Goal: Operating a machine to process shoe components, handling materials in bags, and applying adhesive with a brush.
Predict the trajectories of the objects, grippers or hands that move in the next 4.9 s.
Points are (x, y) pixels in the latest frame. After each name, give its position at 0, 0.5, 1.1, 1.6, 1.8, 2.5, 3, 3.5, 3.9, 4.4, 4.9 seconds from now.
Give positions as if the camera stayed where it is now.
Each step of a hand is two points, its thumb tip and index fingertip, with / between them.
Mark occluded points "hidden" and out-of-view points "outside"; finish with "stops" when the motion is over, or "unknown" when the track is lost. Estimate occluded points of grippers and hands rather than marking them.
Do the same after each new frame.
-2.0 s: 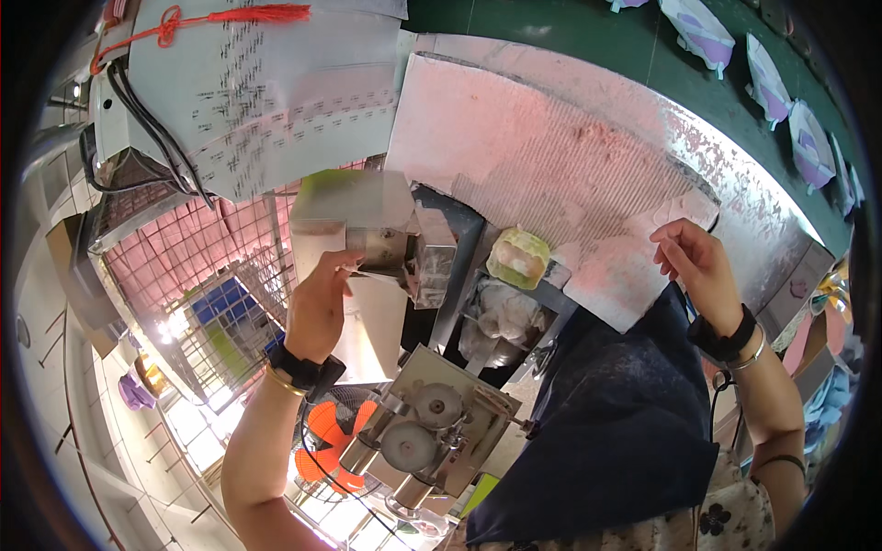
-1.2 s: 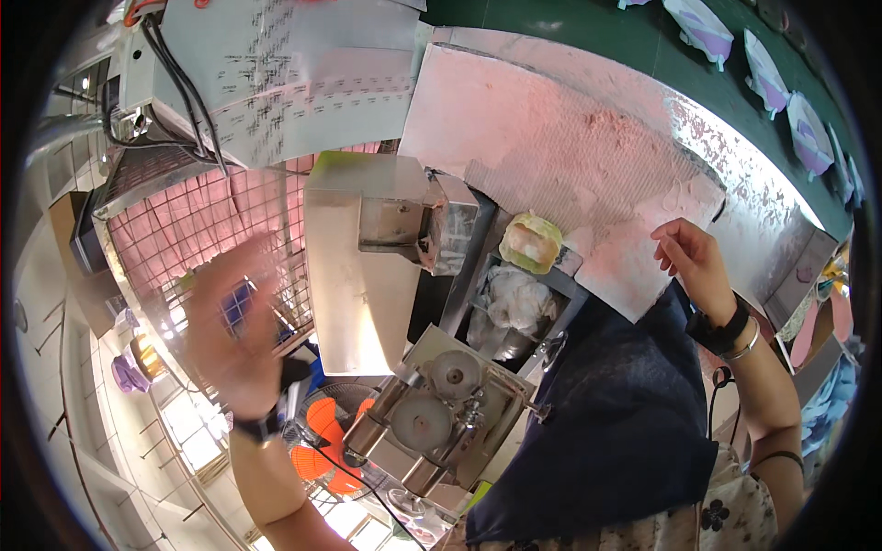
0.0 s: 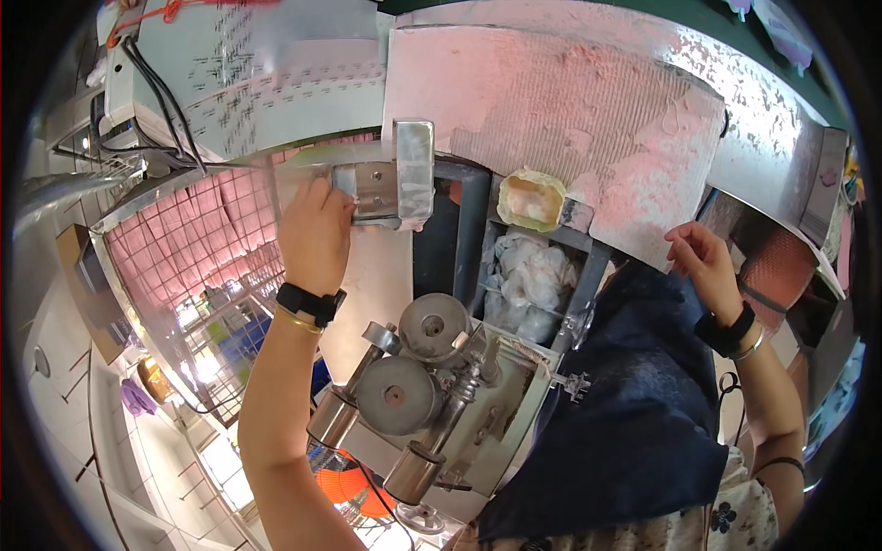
left hand: (351, 203)/(344, 205) (351, 181)/(345, 178) (126, 272)/(129, 259) (335, 194)/(339, 174) (334, 193)/(334, 182) (336, 217)/(332, 222) (313, 187)/(307, 196) (339, 222)/(338, 214) (370, 232)/(371, 219) (393, 206)/(400, 193) (411, 219)/(416, 206)
right hand: (677, 240)/(669, 241) (680, 236)/(672, 237) (678, 234)/(671, 237) (684, 233)/(675, 234) (684, 233)/(675, 234) (689, 232)/(680, 232) (694, 233)/(684, 235) (694, 219)/(688, 224) (671, 190)/(663, 193) (656, 160)/(650, 165) (652, 153)/(647, 160)

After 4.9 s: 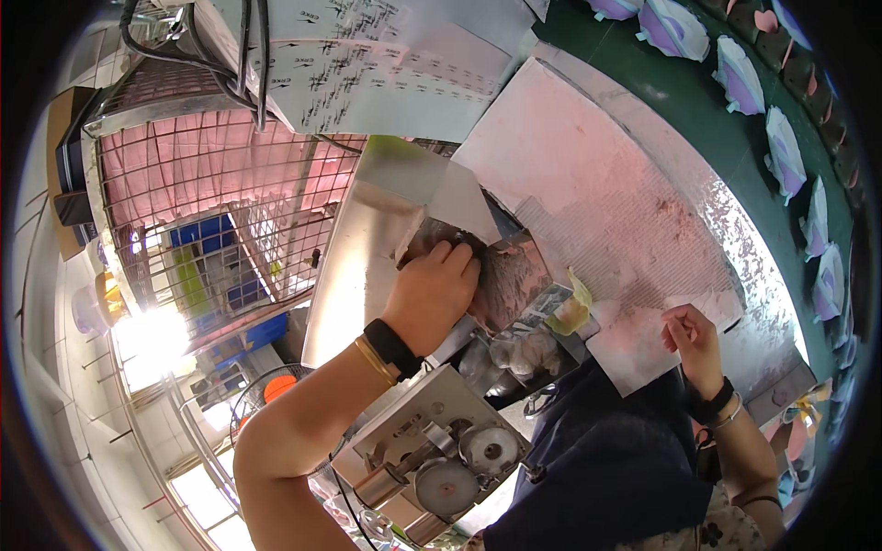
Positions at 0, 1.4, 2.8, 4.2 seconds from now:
left hand: (463, 284)/(473, 273) (457, 284)/(467, 277) (474, 308)/(479, 305) (466, 272)/(474, 265)

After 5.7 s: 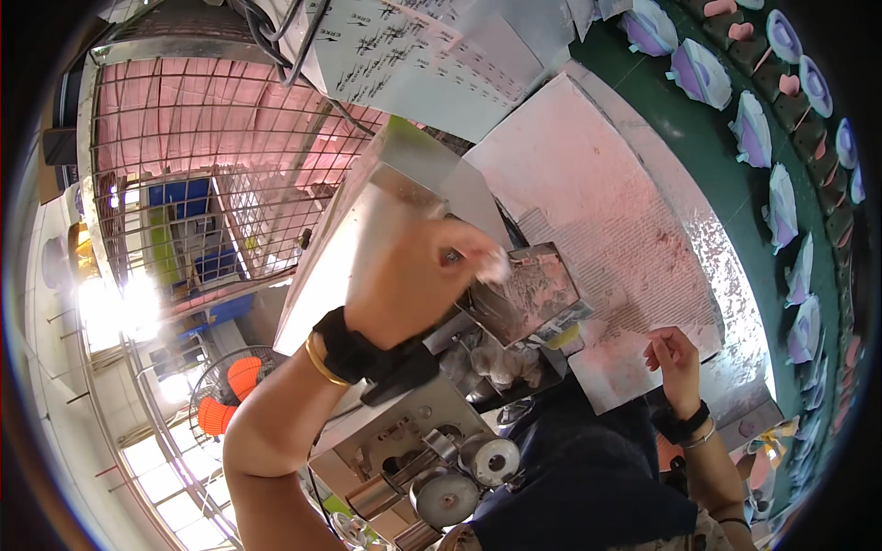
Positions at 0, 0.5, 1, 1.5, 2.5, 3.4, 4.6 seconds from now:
small whitish wad of dried adhesive: (493, 267) (508, 281) (492, 271) (510, 261) (527, 265) (557, 256) (555, 296)
left hand: (485, 262)/(493, 256) (498, 285)/(503, 280) (482, 267)/(487, 261) (498, 269)/(501, 259) (516, 268)/(513, 258) (542, 259)/(545, 247) (543, 308)/(548, 290)

